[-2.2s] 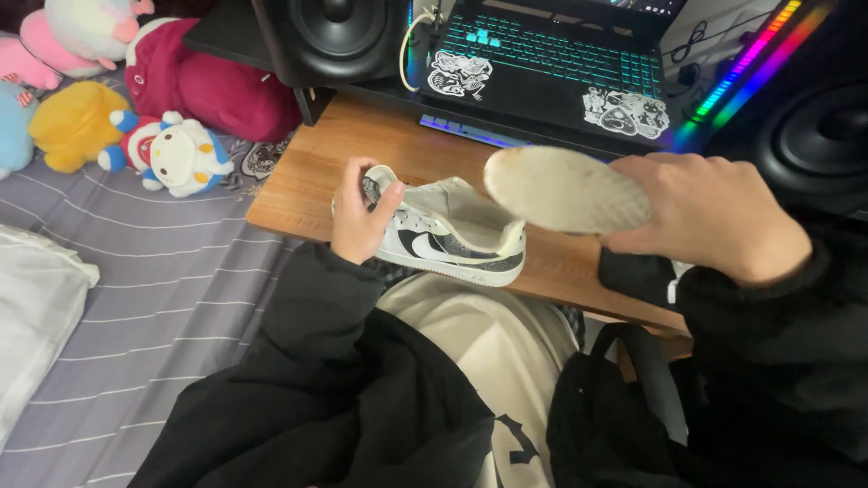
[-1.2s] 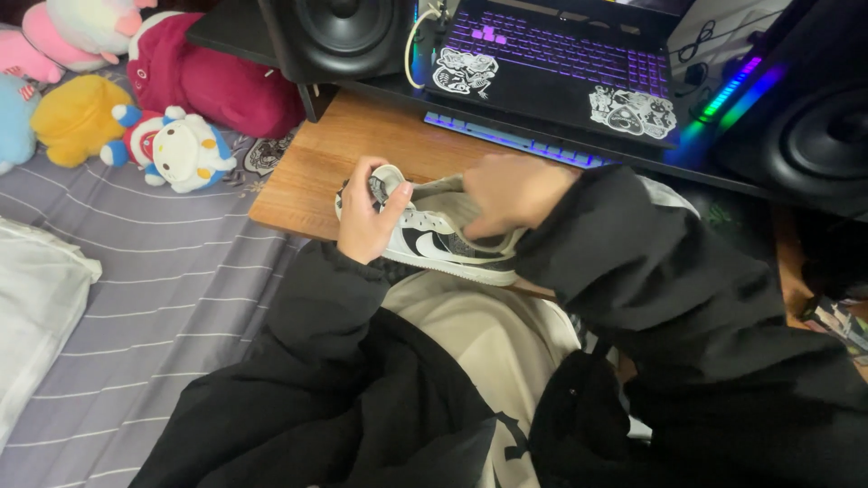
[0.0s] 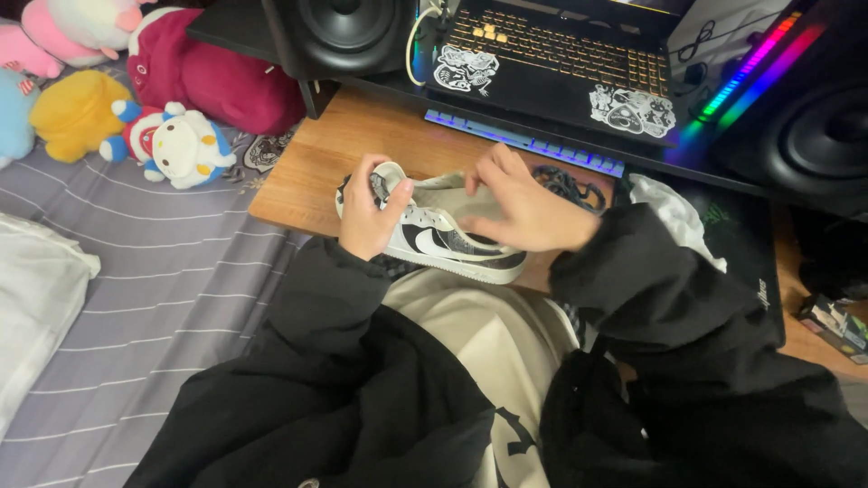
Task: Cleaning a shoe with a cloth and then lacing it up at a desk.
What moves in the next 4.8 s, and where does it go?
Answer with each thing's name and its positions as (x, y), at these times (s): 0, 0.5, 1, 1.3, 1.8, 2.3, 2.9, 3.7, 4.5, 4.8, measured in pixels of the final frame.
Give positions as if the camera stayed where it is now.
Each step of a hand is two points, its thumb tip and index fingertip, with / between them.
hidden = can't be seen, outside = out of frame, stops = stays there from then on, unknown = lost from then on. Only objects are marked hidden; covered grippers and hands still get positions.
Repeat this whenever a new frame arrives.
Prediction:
beige insole: (461, 210) (469, 223) (476, 230) (477, 231) (469, 224) hidden hidden hidden hidden hidden
left hand: (412, 182)/(394, 167) (412, 182)/(395, 169) (409, 181)/(396, 176) (410, 181)/(397, 177) (414, 183)/(397, 170) (415, 184)/(397, 170) (419, 188)/(399, 170) (417, 226)/(411, 183) (408, 235)/(400, 205) (421, 238)/(402, 211)
right hand: (467, 227)/(474, 192) (478, 246)/(501, 249) (528, 117)/(535, 88) (519, 119)/(527, 85) (488, 243)/(504, 235) (482, 279)/(504, 255) (482, 280)/(497, 249) (512, 232)/(504, 215) (459, 241)/(455, 225) (451, 202)/(452, 194)

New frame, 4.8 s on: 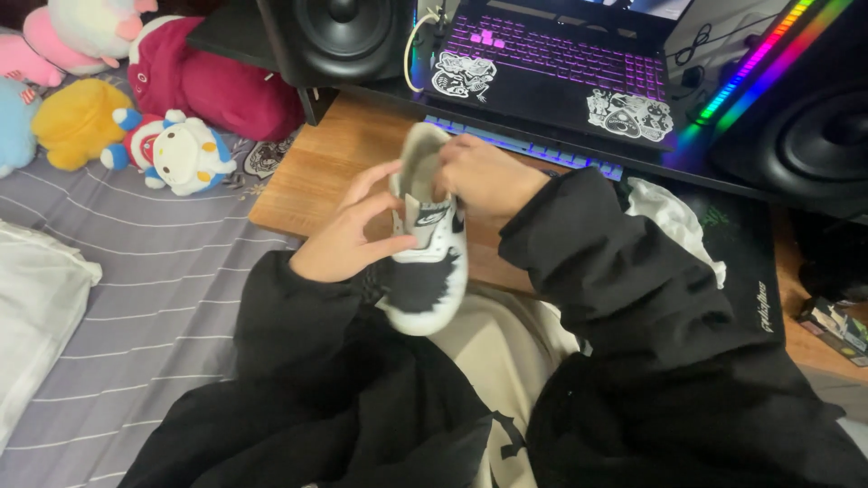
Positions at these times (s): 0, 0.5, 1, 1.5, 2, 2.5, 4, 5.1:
black and white sneaker: (429, 230) (438, 223) (437, 214) (422, 195) (411, 189) stops
white cloth wipe: (673, 224) (673, 224) (643, 218) (659, 214) (525, 260) (505, 229) (501, 266) (470, 254)
left hand: (420, 241)/(402, 215) (444, 215)/(406, 192) (431, 195)/(418, 196) (416, 187)/(399, 160) (518, 277)/(517, 239) (483, 255)/(467, 225) (464, 258)/(497, 227) (456, 224)/(439, 205)
right hand: (451, 205)/(452, 197) (483, 192)/(439, 155) (624, 212)/(624, 201) (647, 232)/(654, 207) (522, 276)/(544, 259) (536, 238)/(560, 203) (506, 263)/(500, 252) (565, 185)/(565, 179)

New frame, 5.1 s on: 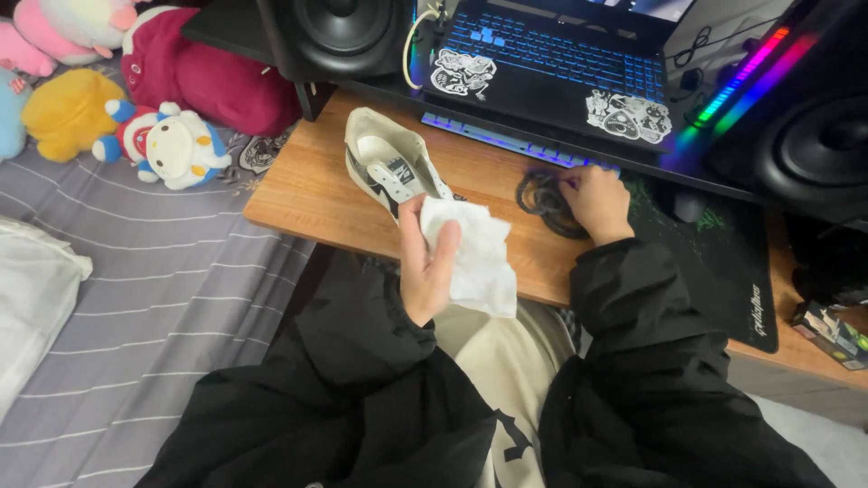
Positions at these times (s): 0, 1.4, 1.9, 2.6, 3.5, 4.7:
white cloth wipe: (469, 255) (518, 252) (524, 276) (506, 251) (508, 259) (503, 252)
dark grey shoelace: (553, 202) (538, 233) (530, 234) (556, 229) hidden (533, 255)
left hand: (455, 224)/(437, 204) (510, 270)/(520, 226) (506, 283)/(521, 267) (500, 256)/(499, 247) (506, 271)/(519, 243) (496, 257)/(500, 248)
right hand: (563, 186)/(563, 180) (518, 246)/(536, 250) (528, 274)/(545, 272) (583, 240)/(599, 238) (522, 262)/(525, 266) (689, 215)/(691, 206)

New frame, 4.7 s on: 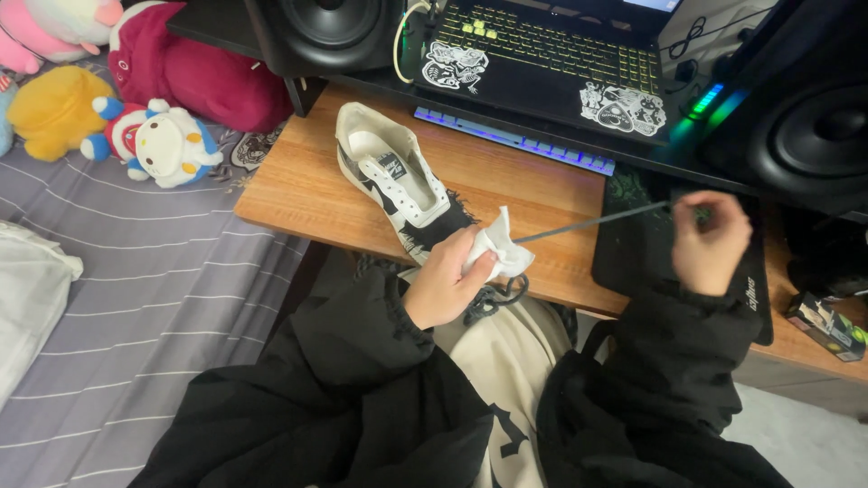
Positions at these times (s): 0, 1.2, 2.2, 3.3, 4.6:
dark grey shoelace: (529, 251) (560, 217) (567, 229) (573, 244) (569, 223)
left hand: (492, 253)/(496, 245) (491, 254)/(474, 265) (495, 259)/(487, 257) (498, 263)/(489, 262) (500, 255)/(491, 251)
right hand: (686, 209)/(687, 200) (662, 166)/(672, 181) (588, 219)/(593, 223) (594, 214)/(606, 204) (599, 199)/(603, 233)

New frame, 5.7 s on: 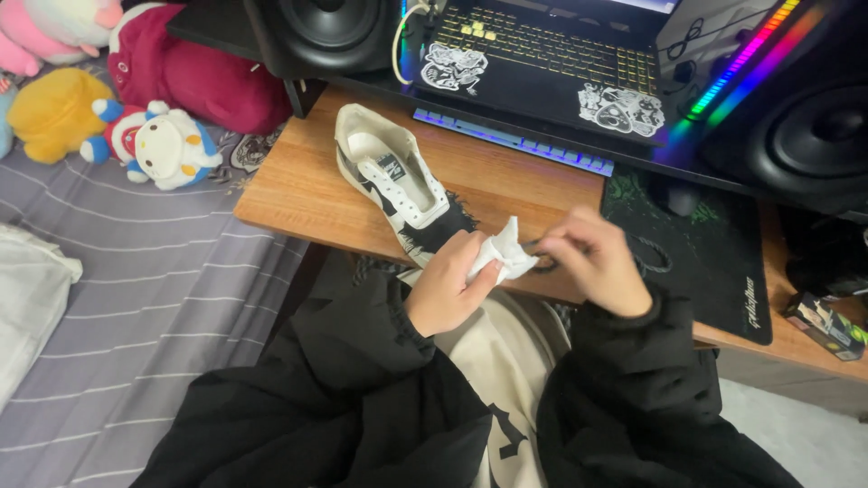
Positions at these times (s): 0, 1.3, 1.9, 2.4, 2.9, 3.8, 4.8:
white cloth wipe: (503, 252) (500, 250) (489, 230) (520, 211) (527, 177) stops
dark grey shoelace: (556, 258) (581, 239) (601, 248) (601, 248) (588, 244) (587, 237) (611, 235)
left hand: (498, 261)/(491, 255) (496, 257)/(489, 251) (487, 239)/(486, 233) (480, 248)/(483, 203) (440, 205)/(420, 196) (433, 208)/(428, 206) (438, 215)/(435, 215)
right hand: (542, 238)/(544, 249) (608, 185)/(601, 178) (557, 234)/(563, 186) (550, 197)/(558, 182) (603, 238)/(610, 224) (598, 196)/(602, 189) (457, 204)/(461, 200)

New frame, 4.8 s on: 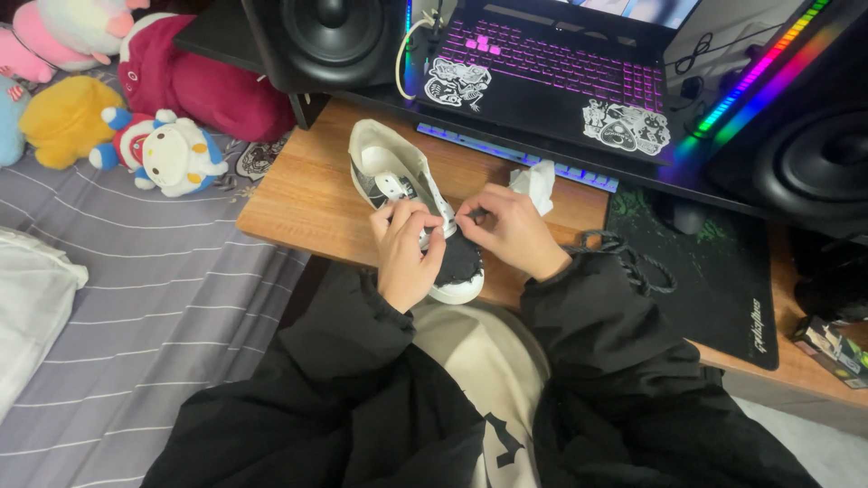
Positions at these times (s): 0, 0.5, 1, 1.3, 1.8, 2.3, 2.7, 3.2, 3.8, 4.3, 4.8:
black and white sneaker: (416, 209) (436, 224) (448, 243) (446, 245) (446, 244) (442, 241) (439, 238) (437, 237) (425, 241) stops
dark grey shoelace: (613, 258) (619, 261) (621, 262) (618, 263) (617, 260) (607, 262) (602, 263) (586, 258) (561, 259) (583, 259) (574, 262)
left hand: (440, 229)/(437, 229) (453, 248)/(450, 245) (456, 252)/(456, 251) (457, 253)/(458, 254) (465, 259)/(455, 253) (444, 240)/(443, 248) (438, 234)/(439, 239) (451, 248)/(432, 234) (467, 259)/(461, 253) (454, 250)/(457, 254) (457, 260)/(450, 257)
right hand: (459, 219)/(462, 215) (463, 240)/(469, 241) (473, 260)/(480, 255) (471, 262)/(477, 254) (478, 266)/(484, 253) (690, 239)/(684, 232) (661, 262)/(661, 262) (612, 225)/(603, 216) (558, 221)/(555, 205) (482, 257)/(476, 253) (471, 270)/(465, 266)

